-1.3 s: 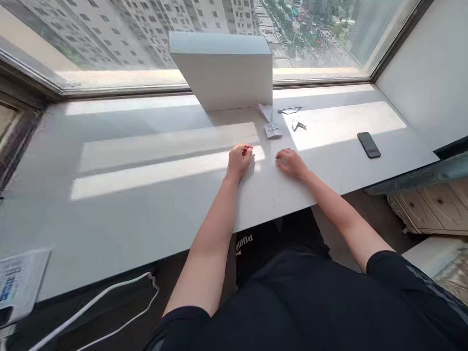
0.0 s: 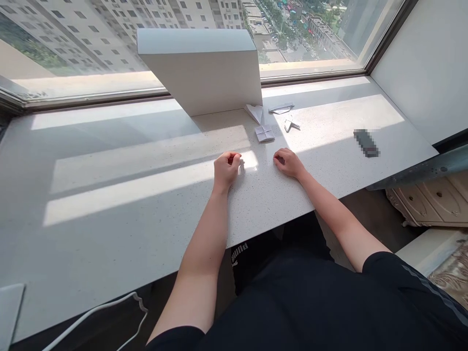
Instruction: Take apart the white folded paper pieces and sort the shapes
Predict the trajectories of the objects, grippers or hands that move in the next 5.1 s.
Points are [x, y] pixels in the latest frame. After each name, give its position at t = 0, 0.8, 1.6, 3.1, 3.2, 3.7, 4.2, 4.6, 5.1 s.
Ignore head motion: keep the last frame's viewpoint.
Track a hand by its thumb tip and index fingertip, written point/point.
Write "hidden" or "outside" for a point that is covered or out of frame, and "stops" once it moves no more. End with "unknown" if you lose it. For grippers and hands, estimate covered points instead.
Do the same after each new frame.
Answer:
pile of white folded paper pieces: [264, 134] [264, 134] [240, 145] [254, 152] [253, 150] [253, 149] [254, 149] [256, 152] [250, 151]
left hand: [237, 156]/[242, 159] [242, 157]/[244, 163] [246, 157]/[239, 149] [261, 162]/[244, 141] [257, 160]/[244, 141] [249, 158]/[242, 138] [227, 139]/[221, 137] [263, 162]/[254, 143] [264, 162]/[237, 134]
right hand: [275, 159]/[275, 163] [292, 121]/[295, 115] [252, 152]/[244, 141] [260, 162]/[257, 144] [261, 159]/[256, 143] [261, 148]/[255, 143] [259, 141]/[258, 133] [271, 134]/[264, 122] [247, 159]/[247, 136]

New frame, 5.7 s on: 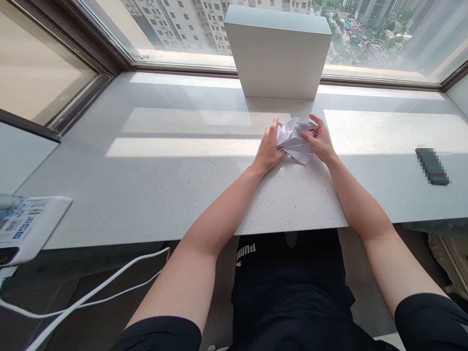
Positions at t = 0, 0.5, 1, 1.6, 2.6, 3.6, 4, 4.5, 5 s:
pile of white folded paper pieces: [294, 139] [293, 144] [295, 144] [296, 147] [296, 148] [203, 132] [200, 128] [190, 135] [190, 135]
left hand: [290, 145]/[280, 114] [282, 126]/[262, 98] [304, 164]/[295, 129] [302, 166]/[295, 129] [302, 160]/[294, 137] [217, 129]/[197, 124] [214, 128]/[179, 113] [283, 145]/[279, 133] [283, 152]/[282, 140]
right hand: [297, 130]/[303, 113] [294, 135]/[288, 127] [301, 130]/[300, 120] [297, 128]/[292, 126] [303, 127]/[298, 130] [311, 120]/[304, 129] [314, 119]/[307, 127] [299, 137]/[296, 134] [293, 147]/[293, 138]

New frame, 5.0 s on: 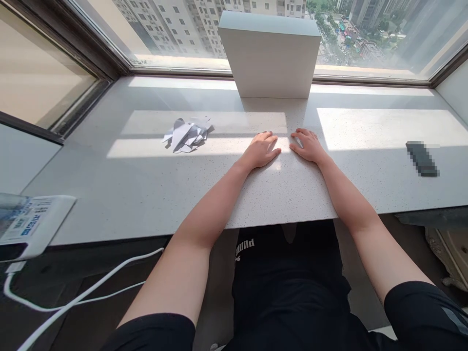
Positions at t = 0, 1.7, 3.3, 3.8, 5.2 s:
pile of white folded paper pieces: [187, 135] [238, 132] [288, 162] stops
white folded paper heart: hidden hidden [283, 142] [277, 132] [285, 131]
left hand: [279, 150]/[278, 139] [237, 130]/[231, 126] [283, 144]/[280, 147] [274, 127]/[270, 143] [283, 129]/[279, 141]

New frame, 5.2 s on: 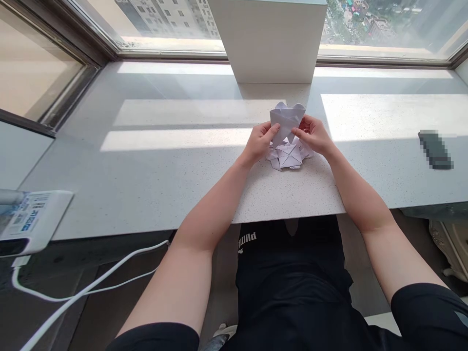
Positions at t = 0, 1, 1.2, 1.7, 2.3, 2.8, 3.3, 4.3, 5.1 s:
white folded paper heart: [286, 120] [289, 116] [282, 116] [272, 113] [273, 113] [274, 113] [282, 119] [291, 122] [286, 115]
white folded paper heart: hidden hidden hidden [306, 149] [301, 135] [311, 123] [299, 127] [298, 121] [289, 115]
left hand: [284, 118]/[280, 131] [289, 122]/[289, 123] [283, 121]/[283, 121] [275, 117]/[273, 121] [276, 117]/[275, 120] [276, 120]/[276, 121] [285, 126]/[284, 124] [296, 128]/[295, 131] [290, 117]/[290, 127]
right hand: [288, 131]/[287, 124] [286, 120]/[291, 120] [287, 122]/[294, 123] [299, 146]/[306, 143] [302, 128]/[310, 127] [314, 106]/[313, 108] [296, 129]/[299, 113] [293, 119]/[300, 99] [292, 119]/[296, 129]

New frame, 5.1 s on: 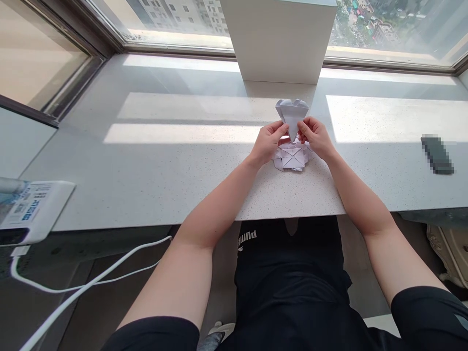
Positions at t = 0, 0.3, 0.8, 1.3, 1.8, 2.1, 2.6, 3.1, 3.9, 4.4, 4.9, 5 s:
white folded paper heart: [291, 115] [291, 116] [291, 117] [291, 117] [293, 116] [294, 116] [291, 115] [290, 115] [291, 115] [291, 115] [292, 114] [304, 107]
white folded paper heart: [294, 115] [293, 116] [294, 117] [295, 118] [296, 117] [296, 117] [292, 115] [292, 115] [293, 116] [292, 116] [294, 115] [305, 108]
left hand: [295, 117]/[295, 127] [290, 113]/[291, 122] [290, 113]/[289, 120] [291, 111]/[292, 121] [293, 119]/[292, 124] [294, 120]/[293, 122] [292, 119]/[290, 121] [292, 118]/[290, 122] [288, 111]/[289, 119] [290, 115]/[288, 118] [285, 117]/[281, 122] [277, 112]/[273, 120]
right hand: [298, 119]/[300, 129] [297, 120]/[300, 130] [292, 120]/[290, 118] [293, 118]/[293, 112] [296, 119]/[299, 122] [296, 118]/[299, 123] [294, 121]/[296, 124] [296, 120]/[296, 124] [294, 122]/[296, 124] [293, 122]/[295, 125] [295, 120]/[300, 124] [301, 113]/[308, 118]

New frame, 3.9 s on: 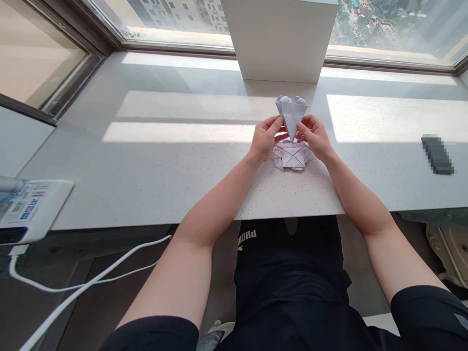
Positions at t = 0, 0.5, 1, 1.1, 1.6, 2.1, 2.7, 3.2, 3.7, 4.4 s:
white folded paper heart: [291, 114] [291, 114] [292, 114] [304, 107] [302, 91] [306, 93] [303, 90] stops
white folded paper heart: [293, 115] [293, 115] [294, 115] [306, 108] [302, 91] [306, 93] [304, 90] stops
left hand: [288, 110]/[289, 119] [290, 114]/[289, 118] [285, 116]/[281, 121] [277, 112]/[273, 120] [273, 112]/[273, 123] [272, 116]/[273, 125] [271, 115]/[273, 125] [271, 115]/[273, 126] [283, 128]/[287, 122] [284, 139]/[289, 133]
right hand: [294, 121]/[296, 124] [293, 121]/[295, 124] [295, 119]/[301, 123] [302, 112]/[308, 117] [303, 98]/[306, 95] [302, 86]/[308, 89] [296, 97]/[303, 94] [300, 100]/[307, 94] [310, 138]/[310, 132] [306, 141]/[305, 139]

